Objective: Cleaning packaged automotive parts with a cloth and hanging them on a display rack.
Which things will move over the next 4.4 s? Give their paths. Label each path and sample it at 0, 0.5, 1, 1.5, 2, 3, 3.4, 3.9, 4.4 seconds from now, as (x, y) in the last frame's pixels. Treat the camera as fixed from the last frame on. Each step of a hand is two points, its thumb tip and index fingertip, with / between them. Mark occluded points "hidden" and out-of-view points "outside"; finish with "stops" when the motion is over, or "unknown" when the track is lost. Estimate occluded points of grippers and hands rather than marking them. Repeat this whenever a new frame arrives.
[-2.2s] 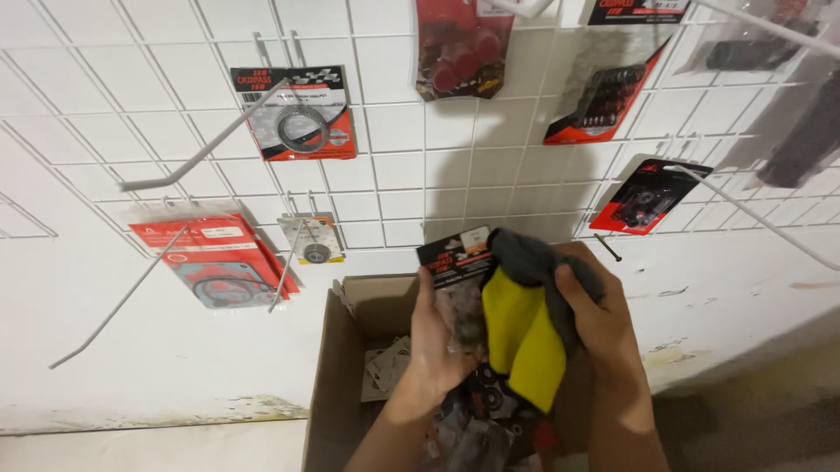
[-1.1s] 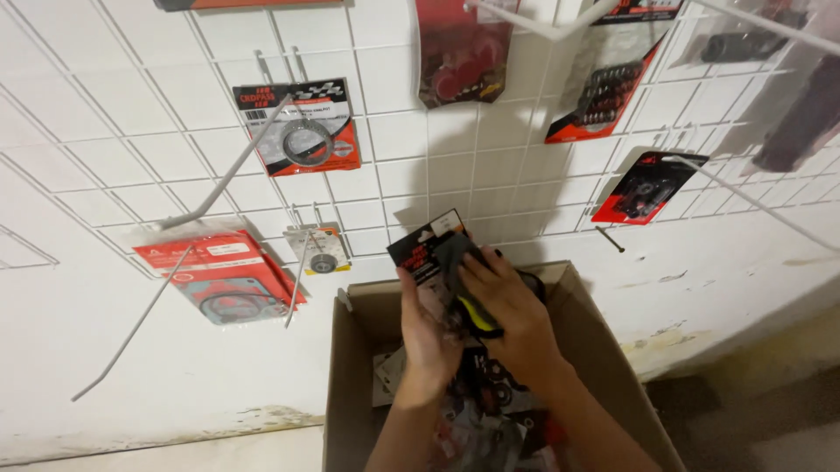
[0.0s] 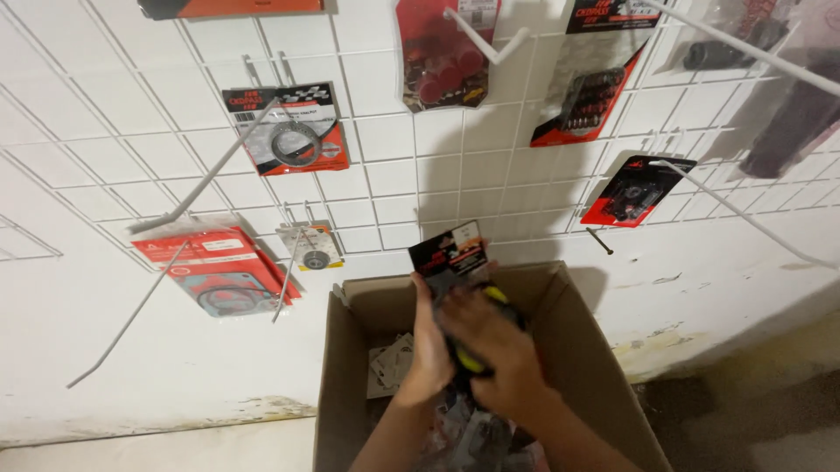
clear parts packet with black header card: (455, 273) (444, 284) (446, 280) (426, 282) (431, 277) (483, 267) (482, 293) (489, 266) (506, 290)
gray and yellow cloth: (479, 321) (484, 293) (470, 329) (466, 303) (444, 339) (512, 307) (504, 271) (505, 305) (497, 269)
left hand: (411, 281)/(461, 258) (390, 265)/(453, 246) (416, 282)/(439, 271) (385, 270)/(441, 253) (397, 272)/(448, 248) (440, 286)/(482, 279) (456, 291)/(477, 284) (441, 291)/(480, 276) (496, 299)/(486, 249)
right hand: (468, 361)/(448, 307) (479, 326)/(467, 300) (458, 391)/(434, 334) (474, 370)/(456, 328) (445, 395)/(432, 362) (481, 323)/(466, 290) (506, 315)/(493, 277) (485, 352)/(466, 297) (496, 302)/(517, 260)

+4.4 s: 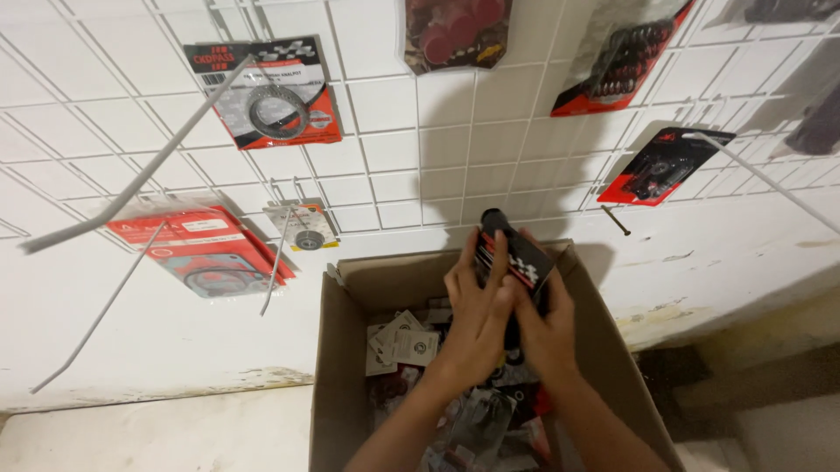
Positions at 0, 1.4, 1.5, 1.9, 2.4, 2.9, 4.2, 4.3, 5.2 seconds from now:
clear parts packet with black header card: (514, 273) (459, 255) (461, 257) (432, 249) (432, 249) (436, 252) (453, 255) (437, 250) (418, 250)
gray and yellow cloth: (505, 249) (484, 311) (477, 315) (473, 280) (456, 304) (454, 300) (479, 308) (480, 286) (493, 281)
left hand: (504, 285)/(493, 228) (426, 261)/(459, 246) (419, 256)/(461, 250) (380, 249)/(433, 241) (380, 255)/(429, 232) (388, 268)/(443, 235) (403, 255)/(451, 237) (387, 251)/(438, 245) (351, 249)/(431, 229)
right hand: (503, 284)/(527, 239) (474, 339)/(461, 290) (473, 348)/(453, 297) (470, 345)/(451, 299) (466, 352)/(454, 314) (461, 355)/(444, 314) (466, 359)/(439, 311) (476, 354)/(449, 305) (494, 295)/(489, 270)

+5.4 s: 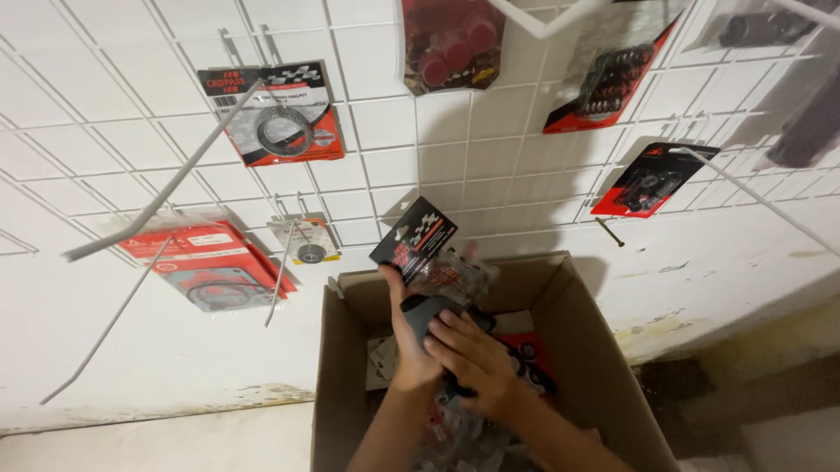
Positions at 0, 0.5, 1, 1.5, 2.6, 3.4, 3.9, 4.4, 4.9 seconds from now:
clear parts packet with black header card: (436, 260) (463, 270) (452, 269) (486, 269) (489, 254) (476, 249) (454, 257) (475, 264) (463, 267)
gray and yellow cloth: (444, 324) (499, 294) (519, 296) (517, 322) (512, 316) (494, 313) (476, 317) (474, 333) (559, 319)
left hand: (375, 272)/(419, 301) (426, 250)/(467, 244) (401, 257)/(440, 278) (495, 284)/(486, 263) (479, 266)/(477, 262) (468, 269)/(453, 253) (448, 274)/(441, 232) (462, 294)/(470, 239) (449, 263)/(451, 259)
right hand: (447, 383)/(431, 338) (491, 330)/(477, 284) (517, 279)/(522, 261) (559, 266)/(545, 264) (498, 345)/(499, 327) (500, 295)/(490, 283) (507, 330)/(493, 321) (489, 343)/(486, 291) (561, 274)/(578, 257)

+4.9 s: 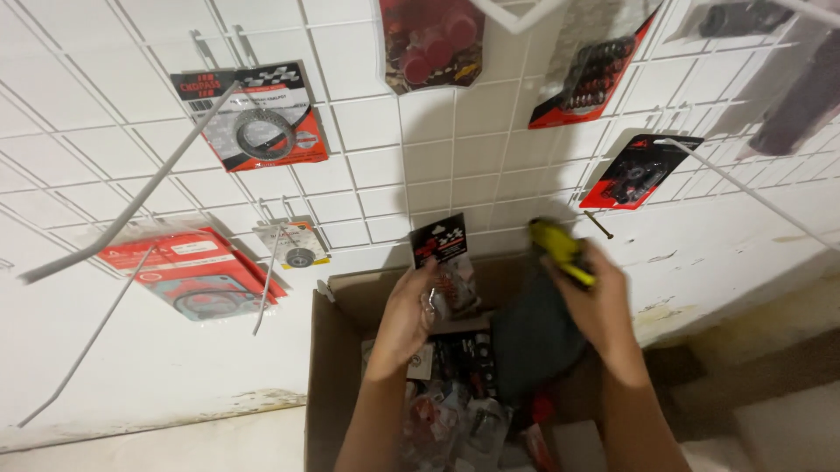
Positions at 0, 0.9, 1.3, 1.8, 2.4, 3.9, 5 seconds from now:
clear parts packet with black header card: (449, 266) (477, 266) (446, 251) (443, 251) (459, 220) (432, 255) (419, 258)
gray and yellow cloth: (545, 315) (511, 326) (497, 287) (465, 315) (469, 274) (477, 299) (495, 285)
left hand: (434, 263)/(437, 259) (492, 301)/(486, 261) (432, 263)/(463, 256) (412, 258)/(452, 266) (417, 264)/(468, 268) (406, 266)/(460, 264) (357, 252)/(430, 251)
right hand: (546, 270)/(562, 253) (505, 301)/(519, 262) (523, 318)/(524, 282) (451, 364)/(435, 305) (462, 295)/(448, 263) (478, 366)/(459, 312) (512, 301)/(507, 271)

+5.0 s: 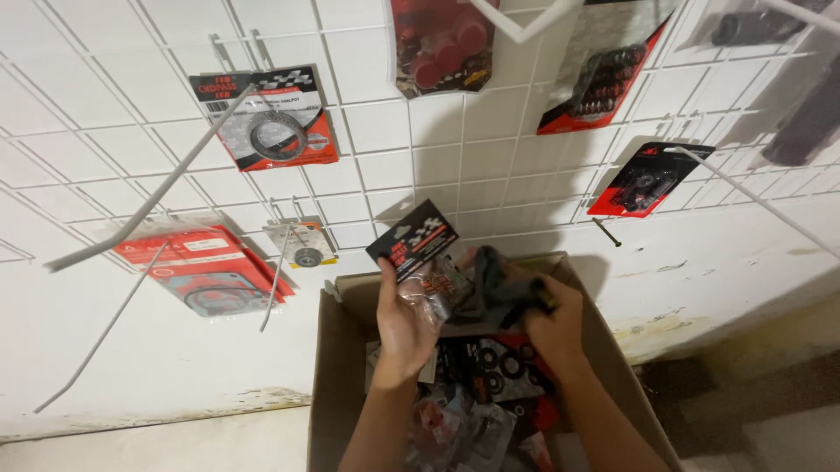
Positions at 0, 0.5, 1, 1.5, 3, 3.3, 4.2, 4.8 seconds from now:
clear parts packet with black header card: (427, 262) (464, 277) (426, 254) (437, 253) (432, 261) (428, 255) (429, 272) (482, 248)
gray and yellow cloth: (501, 291) (496, 327) (476, 304) (482, 293) (491, 283) (459, 315) (494, 284) (480, 301)
left hand: (366, 255)/(438, 256) (443, 246)/(409, 231) (420, 279)/(458, 250) (401, 268)/(479, 255) (464, 313)/(406, 262) (408, 270)/(448, 248) (404, 255)/(452, 255) (433, 269)/(502, 261)
right hand: (519, 308)/(515, 278) (472, 315)/(484, 292) (492, 357)/(455, 301) (484, 343)/(457, 290) (472, 335)/(458, 278) (459, 372)/(430, 312) (484, 337)/(461, 277) (472, 367)/(441, 300)

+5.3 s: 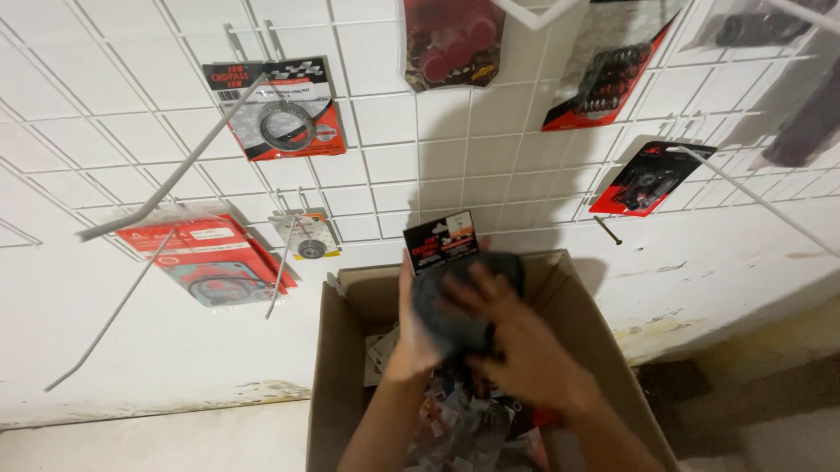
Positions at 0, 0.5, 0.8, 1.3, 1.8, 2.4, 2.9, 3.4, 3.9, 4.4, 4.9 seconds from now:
clear parts packet with black header card: (444, 246) (455, 280) (452, 239) (453, 267) (473, 280) (499, 297) (446, 269) (495, 246) (435, 257) (433, 272) (441, 281)
gray and yellow cloth: (465, 302) (504, 263) (478, 283) (500, 274) (479, 290) (548, 261) (488, 283) (484, 301) (476, 296) (506, 301) (475, 376)
left hand: (416, 255)/(488, 243) (433, 262)/(484, 250) (444, 276)/(458, 255) (445, 292)/(471, 266) (465, 275)/(481, 257) (475, 264)/(472, 226) (437, 274)/(471, 244) (437, 278)/(474, 241) (406, 269)/(445, 236) (403, 241)/(406, 250) (417, 248)/(413, 259)
right hand: (469, 359)/(458, 290) (481, 315)/(473, 249) (460, 343)/(452, 274) (476, 321)/(482, 258) (458, 325)/(481, 258) (542, 274)/(547, 260) (484, 334)/(480, 287) (464, 339)/(462, 279) (480, 345)/(454, 291) (528, 323)/(527, 299) (469, 381)/(460, 349)

